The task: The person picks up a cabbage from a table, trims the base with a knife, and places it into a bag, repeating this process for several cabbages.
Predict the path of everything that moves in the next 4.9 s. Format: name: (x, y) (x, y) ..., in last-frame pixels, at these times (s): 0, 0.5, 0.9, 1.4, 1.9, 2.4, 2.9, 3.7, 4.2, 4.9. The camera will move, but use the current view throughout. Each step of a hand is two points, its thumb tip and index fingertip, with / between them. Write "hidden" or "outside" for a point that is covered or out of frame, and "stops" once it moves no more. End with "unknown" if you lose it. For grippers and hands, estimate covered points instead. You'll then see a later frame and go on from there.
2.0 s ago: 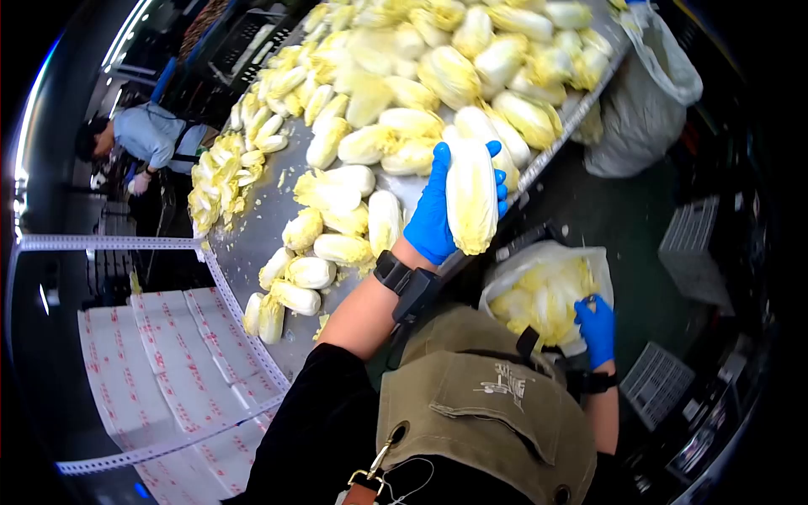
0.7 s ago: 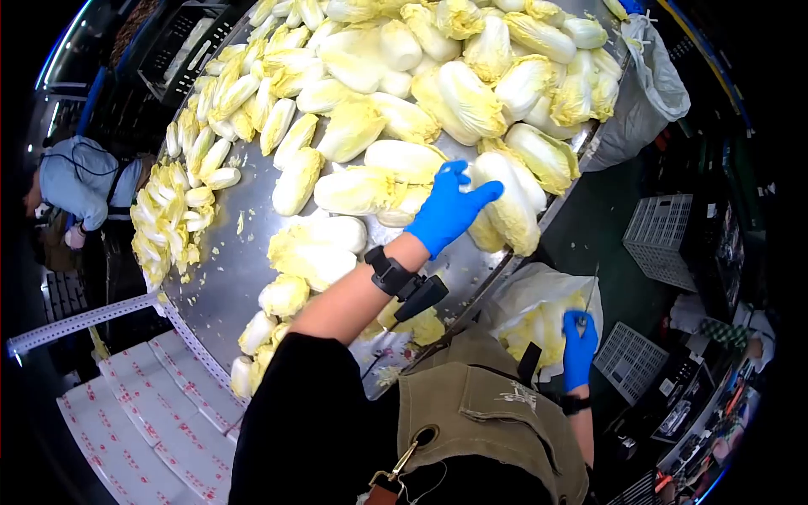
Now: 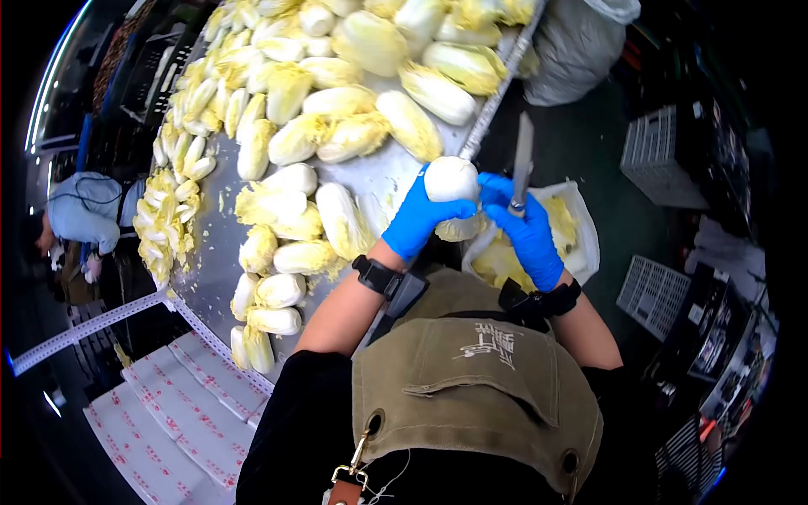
kitchen knife: (521, 164) (615, 222) (564, 283) (552, 293) (570, 270) (568, 271) (563, 210) (570, 192) (575, 187) (585, 221)
napa cabbage: (453, 196) (559, 261) (550, 284) (545, 290) (545, 292) (540, 292) (485, 226) (521, 234) (533, 211) (539, 247)
left hand: (468, 198)/(464, 167) (575, 284)/(581, 229) (557, 309)/(568, 265) (548, 321)/(554, 275) (547, 320)/(554, 274) (546, 320)/(544, 267) (472, 182)/(506, 189) (520, 225)/(532, 211) (545, 197)/(546, 187) (545, 249)/(546, 220)
right hand: (493, 205)/(492, 175) (589, 259)/(591, 218) (584, 304)/(590, 302) (576, 309)/(579, 305) (578, 296)/(580, 296) (579, 297)/(585, 294) (542, 248)/(539, 248) (550, 233)/(546, 204) (553, 214)/(549, 209) (564, 255)/(568, 222)

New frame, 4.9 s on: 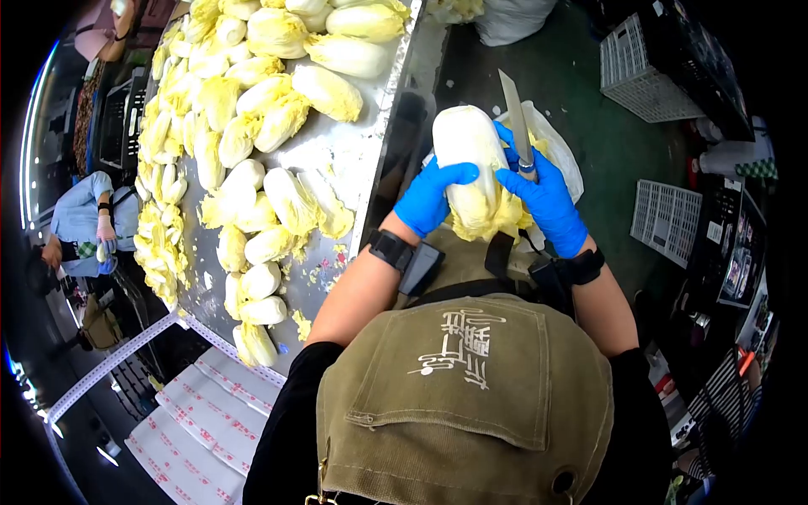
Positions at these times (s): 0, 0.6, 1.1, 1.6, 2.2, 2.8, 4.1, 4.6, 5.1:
kitchen knife: (518, 126) (542, 157) (543, 159) (546, 179) (550, 174) (536, 157) (508, 168) (527, 180) (529, 185)
napa cabbage: (471, 170) (436, 172) (482, 182) (507, 218) (509, 215) (471, 206) (486, 204) (489, 197) (494, 205)
left hand: (473, 170)/(478, 140) (437, 159)/(452, 155) (477, 178)/(495, 156) (492, 198)/(503, 181) (505, 204)/(507, 178) (459, 179)/(486, 175) (492, 205)/(488, 173) (491, 188)/(491, 167) (497, 195)/(499, 176)
right hand: (501, 171)/(499, 134) (526, 181)/(533, 169) (507, 189)/(506, 164) (527, 217)/(523, 194) (535, 221)/(534, 189) (521, 195)/(518, 174) (500, 213)/(503, 178) (512, 214)/(509, 184) (515, 223)/(509, 197)

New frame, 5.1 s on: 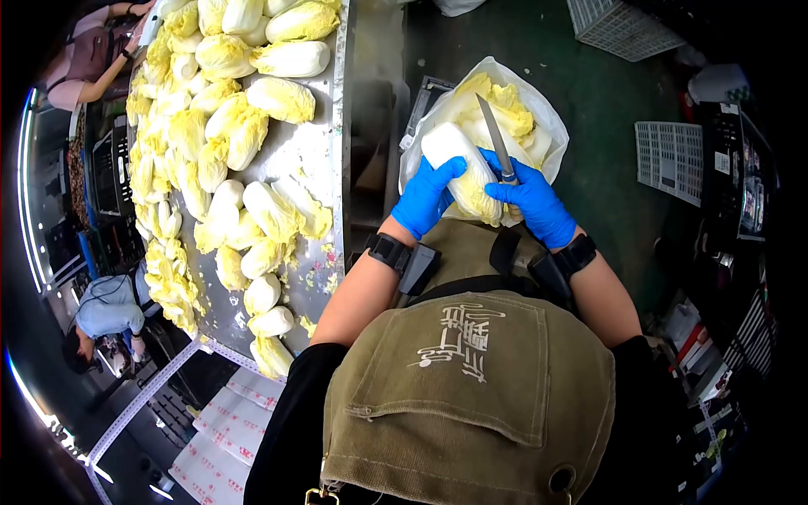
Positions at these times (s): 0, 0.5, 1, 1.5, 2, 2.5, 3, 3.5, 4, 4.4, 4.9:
kitchen knife: (496, 141) (496, 121) (512, 121) (509, 128) (501, 133) (497, 139) (519, 130) (493, 120) (508, 139) (528, 158) (472, 200)
napa cabbage: (462, 172) (470, 167) (478, 183) (476, 195) (473, 181) (472, 193) (435, 197) (475, 168) (437, 194) (438, 196) (454, 222)
left hand: (460, 159)/(464, 139) (492, 191)/(469, 132) (493, 178)/(480, 143) (482, 181)/(489, 156) (472, 160)/(476, 140) (466, 169)/(476, 154) (450, 181)/(453, 168) (467, 156)/(464, 132) (445, 180)/(457, 168) (437, 191)/(467, 171) (447, 218)/(488, 199)
right hand: (488, 186)/(480, 159) (487, 171)/(485, 136) (498, 167)/(496, 144) (497, 172)/(491, 154) (486, 186)/(485, 154) (487, 194)/(481, 165) (523, 174)/(512, 158) (474, 175)/(485, 133) (507, 182)/(501, 159) (513, 165)/(516, 153) (517, 210)/(522, 201)

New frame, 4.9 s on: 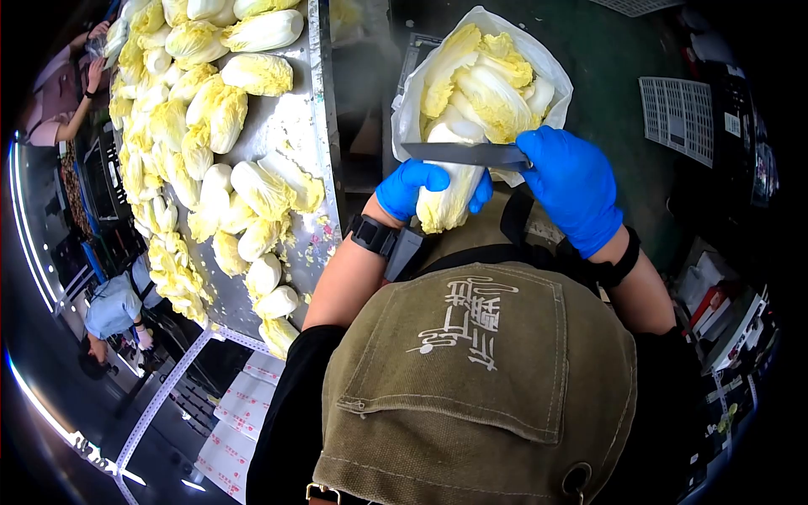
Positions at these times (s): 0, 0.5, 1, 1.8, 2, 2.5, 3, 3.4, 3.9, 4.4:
kitchen knife: (470, 155) (468, 171) (529, 95) (477, 139) (475, 137) (532, 91) (524, 73) (503, 71) (493, 75) (497, 88)
napa cabbage: (451, 181) (455, 189) (457, 181) (463, 142) (463, 140) (459, 138) (460, 133) (472, 130) (461, 136) (428, 153)
left hand: (441, 177)/(488, 153) (437, 190)/(499, 163) (438, 175)/(498, 148) (502, 166)/(483, 117) (501, 165)/(484, 121) (494, 163)/(458, 109) (444, 95)/(459, 80) (456, 108)/(475, 84) (446, 107)/(462, 85) (441, 132)/(439, 105)
right hand: (522, 164)/(527, 154) (527, 171)/(528, 163) (554, 129)/(563, 123) (539, 161)/(538, 144) (539, 160)/(538, 146) (562, 128)/(564, 116) (496, 139)/(497, 108) (482, 152)/(490, 94) (480, 153)/(483, 109) (510, 147)/(506, 120)

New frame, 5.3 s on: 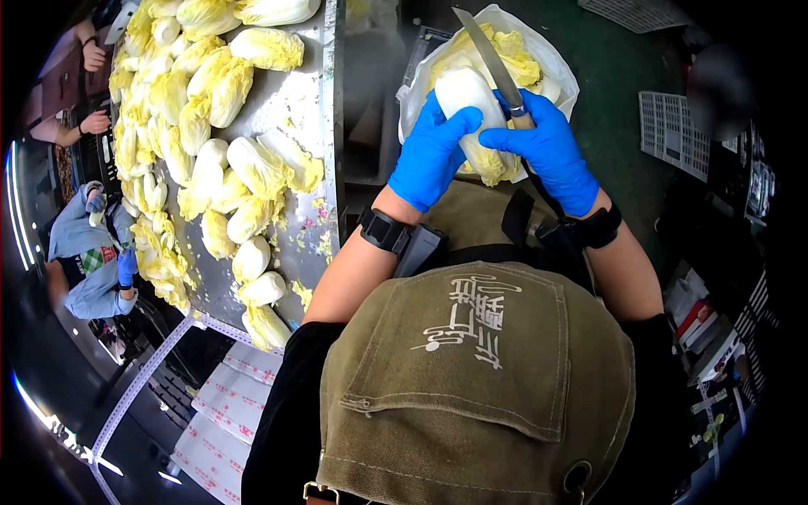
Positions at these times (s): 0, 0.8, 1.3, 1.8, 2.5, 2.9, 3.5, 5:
kitchen knife: (494, 66) (485, 69) (512, 75) (463, 123) (487, 98) (405, 6) outside hidden
napa cabbage: (475, 124) (471, 129) (422, 152) (453, 139) (464, 132) (419, 91) (140, 44) (281, 90)
left hand: (472, 111)/(470, 81) (473, 119)/(469, 94) (429, 140)/(452, 123) (481, 150)/(477, 120) (495, 160)/(476, 116) (442, 123)/(428, 61) (142, 49)/(121, 50) (269, 143)/(238, 70)
right hand: (484, 135)/(486, 98) (484, 125)/(485, 107) (522, 105)/(523, 84) (527, 140)/(523, 122) (546, 128)/(548, 116) (425, 71)/(421, 40) (467, 18)/(474, 36) (317, 27)/(306, 53)

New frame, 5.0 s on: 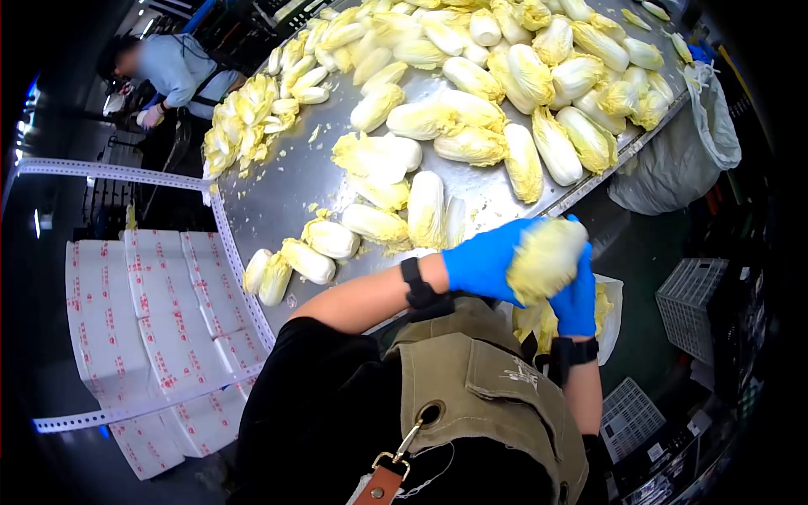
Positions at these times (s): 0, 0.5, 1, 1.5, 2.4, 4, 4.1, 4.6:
kitchen knife: hidden (441, 163) (502, 121) (563, 145) (499, 62) hidden (479, 79) (526, 121)
napa cabbage: (545, 259) (414, 180) hidden hidden hidden hidden hidden hidden
napa cabbage: (471, 145) (471, 145) (471, 145) (462, 163) hidden hidden hidden hidden
napa cabbage: (427, 210) (386, 176) hidden hidden hidden hidden hidden hidden
left hand: (537, 305)/(563, 241) (424, 215)/(411, 193) (363, 132)/(358, 123) (490, 157)/(500, 121) (509, 155)/(509, 134) unknown
right hand: (582, 240)/(563, 244) (428, 181)/(438, 151) (486, 122)/(491, 108) (554, 161)/(561, 134) (491, 74)/(491, 64) unknown

